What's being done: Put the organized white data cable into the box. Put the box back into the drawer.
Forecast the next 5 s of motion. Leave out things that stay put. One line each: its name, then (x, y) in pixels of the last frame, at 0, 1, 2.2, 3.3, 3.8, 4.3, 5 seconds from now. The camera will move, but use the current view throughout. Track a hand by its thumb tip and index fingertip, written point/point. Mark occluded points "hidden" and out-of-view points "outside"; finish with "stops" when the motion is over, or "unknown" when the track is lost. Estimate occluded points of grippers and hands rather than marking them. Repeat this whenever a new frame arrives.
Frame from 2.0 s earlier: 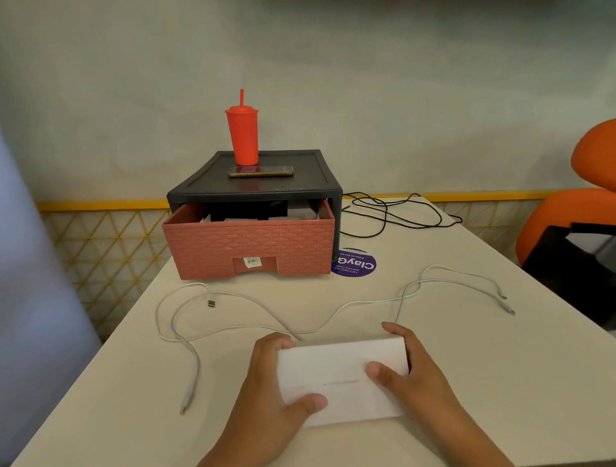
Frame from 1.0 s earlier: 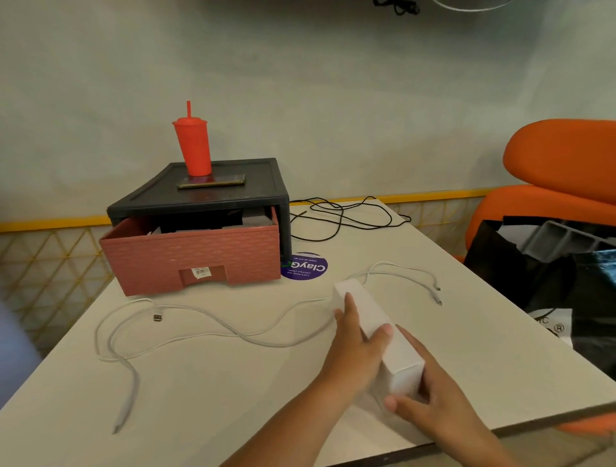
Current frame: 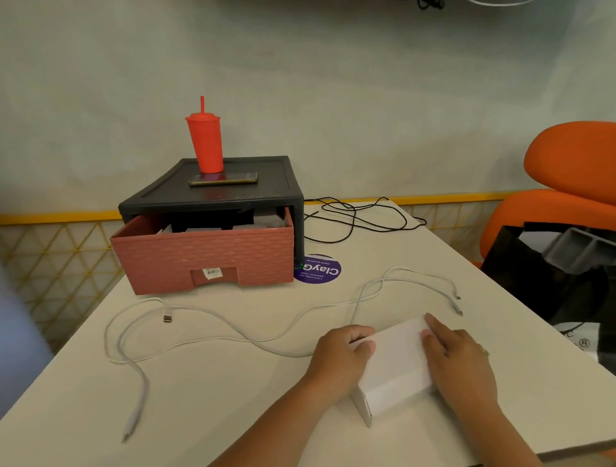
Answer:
white cardboard box: (395, 369) (382, 354) (344, 320) (403, 351) (405, 385) (369, 337) (190, 230)
red woven-pattern plastic drawer: (206, 254) (206, 254) (207, 266) (193, 291) stops
left hand: (371, 338)/(375, 324) (313, 308)/(308, 294) (191, 272)/(205, 273) (354, 382)/(344, 378) (385, 373)/(385, 364) (376, 343)/(336, 292) (140, 223)/(140, 215)
right hand: (429, 330)/(426, 312) (408, 306)/(415, 290) (291, 196)/(294, 190) (397, 322)/(394, 318) (404, 357)/(400, 366) (382, 333)/(383, 288) (190, 221)/(197, 227)

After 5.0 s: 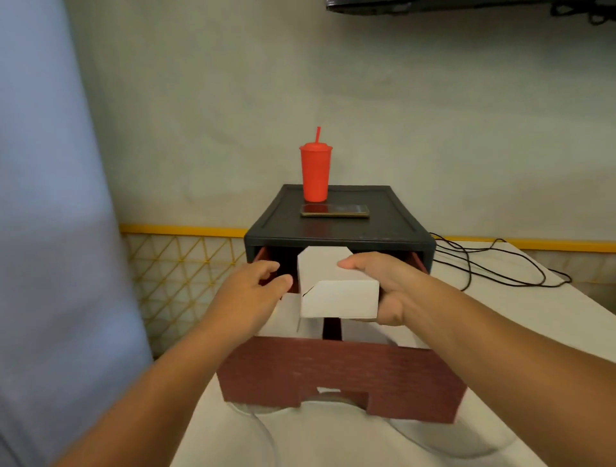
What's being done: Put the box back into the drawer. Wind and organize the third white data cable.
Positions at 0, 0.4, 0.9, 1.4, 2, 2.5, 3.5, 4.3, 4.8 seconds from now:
white cardboard box: (335, 282) (309, 276) (297, 278) (292, 273) (296, 264) (296, 264) (296, 264) hidden hidden
red woven-pattern plastic drawer: (339, 351) (339, 351) (339, 351) (339, 351) (337, 351) (341, 348) (342, 291) (355, 311) (355, 311)
thick white data cable: (443, 452) (443, 452) (443, 452) (443, 452) (443, 452) (443, 452) (443, 452) (388, 403) (418, 376)
left hand: (291, 272)/(284, 258) (245, 291)/(264, 282) (246, 290)/(259, 274) (247, 290)/(263, 275) (249, 292)/(248, 274) (259, 342)/(252, 311) (279, 278)/(246, 245) (282, 458)/(272, 419) (252, 417)/(268, 446)
right hand: (334, 271)/(336, 276) (312, 265)/(313, 270) (300, 280)/(310, 277) (294, 277)/(309, 263) (312, 280)/(317, 271) (448, 364)/(448, 342) (415, 288)/(422, 277) (422, 424)/(418, 427) (494, 403)/(482, 401)

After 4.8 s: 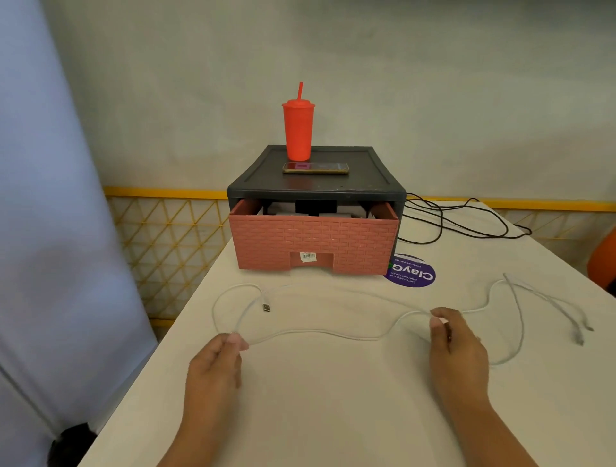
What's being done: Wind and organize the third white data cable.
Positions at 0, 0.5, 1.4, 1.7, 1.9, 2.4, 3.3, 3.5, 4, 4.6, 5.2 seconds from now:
thick white data cable: (375, 299) (342, 318) (349, 330) (383, 318) (405, 292) (360, 259) (379, 314) (385, 329) (385, 293) (383, 301) (384, 298)
left hand: (232, 331)/(246, 350) (240, 211)/(254, 202) (252, 210)/(271, 211) (303, 271)/(314, 277) (327, 292)/(323, 316) (310, 235)/(306, 256) (369, 273)/(382, 269) (389, 285)/(396, 318) (346, 254)/(367, 276) (342, 262)/(356, 290) (361, 318)/(362, 273)
right hand: (435, 315)/(426, 316) (414, 351)/(410, 366) (405, 364)/(421, 387) (454, 327)/(455, 356) (490, 269)/(482, 286) (406, 292)/(420, 311) (369, 323)/(365, 323) (365, 307)/(366, 285) (368, 261)/(361, 278) (366, 259)/(354, 274) (374, 257)/(365, 258)

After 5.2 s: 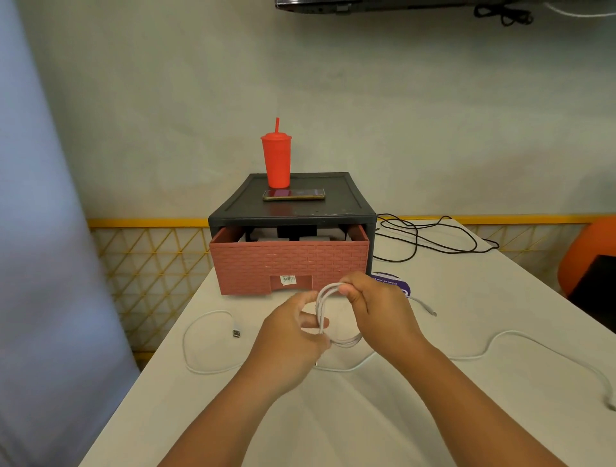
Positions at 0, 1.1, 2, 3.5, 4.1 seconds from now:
thick white data cable: (339, 314) (341, 301) (301, 273) (331, 289) (297, 273)
left hand: (332, 336)/(331, 293) (334, 309)/(335, 291) (276, 252)/(314, 238) (313, 258)/(353, 274) (301, 251)/(311, 233)
right hand: (341, 278)/(335, 279) (346, 267)/(337, 256) (344, 281)/(335, 294) (354, 245)/(349, 253) (322, 318)/(309, 310)

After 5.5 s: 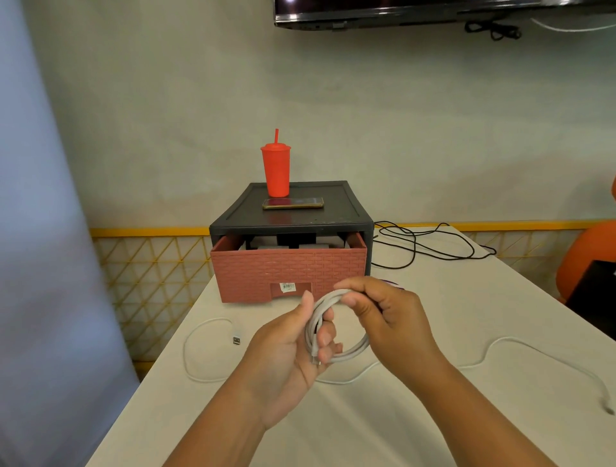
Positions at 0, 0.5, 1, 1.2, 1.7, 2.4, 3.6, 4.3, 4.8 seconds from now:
thick white data cable: (337, 325) (334, 367) (317, 321) (314, 323) (318, 320) (305, 325) (313, 325) (353, 344) (396, 329)
left hand: (314, 296)/(340, 318) (337, 322)/(324, 358) (294, 284)/(296, 318) (285, 281)/(290, 316) (297, 283)/(311, 311) (326, 309)/(307, 321) (300, 296)/(315, 319) (344, 323)/(344, 341) (385, 322)/(381, 321)
right hand: (341, 291)/(325, 285) (342, 279)/(338, 285) (331, 294)/(314, 290) (330, 305)/(312, 314) (311, 332)/(316, 306) (369, 302)/(369, 296) (330, 332)/(319, 322) (358, 355)/(361, 328) (402, 325)/(400, 314)

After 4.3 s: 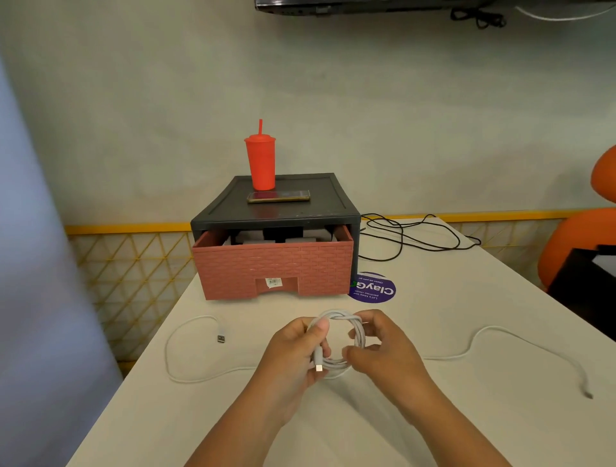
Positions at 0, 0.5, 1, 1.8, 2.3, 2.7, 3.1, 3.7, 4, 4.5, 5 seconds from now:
thick white data cable: (337, 340) (382, 322) (390, 318) (398, 319) stops
thin white USB cable: (337, 376) (337, 376) (337, 376) (337, 376) (295, 361) (326, 355) (345, 367) (313, 360) (305, 303) (294, 300) (283, 309)
left hand: (328, 319)/(328, 337) (371, 315)/(367, 314) (379, 311)/(373, 308) (275, 315)/(278, 306) (238, 371)/(231, 366) (231, 372)/(226, 385) (266, 390)/(244, 404) (271, 334)/(260, 360) (288, 317)/(284, 342) (270, 301)/(274, 310) (243, 314)/(255, 318)
right hand: (343, 351)/(345, 323) (388, 317)/(386, 307) (392, 313)/(392, 320) (337, 318)/(329, 301) (310, 352)/(307, 354) (415, 329)/(408, 334) (437, 330)/(428, 329) (331, 368)/(323, 317) (329, 353)/(306, 300) (319, 317)/(317, 321) (310, 319)/(294, 304)

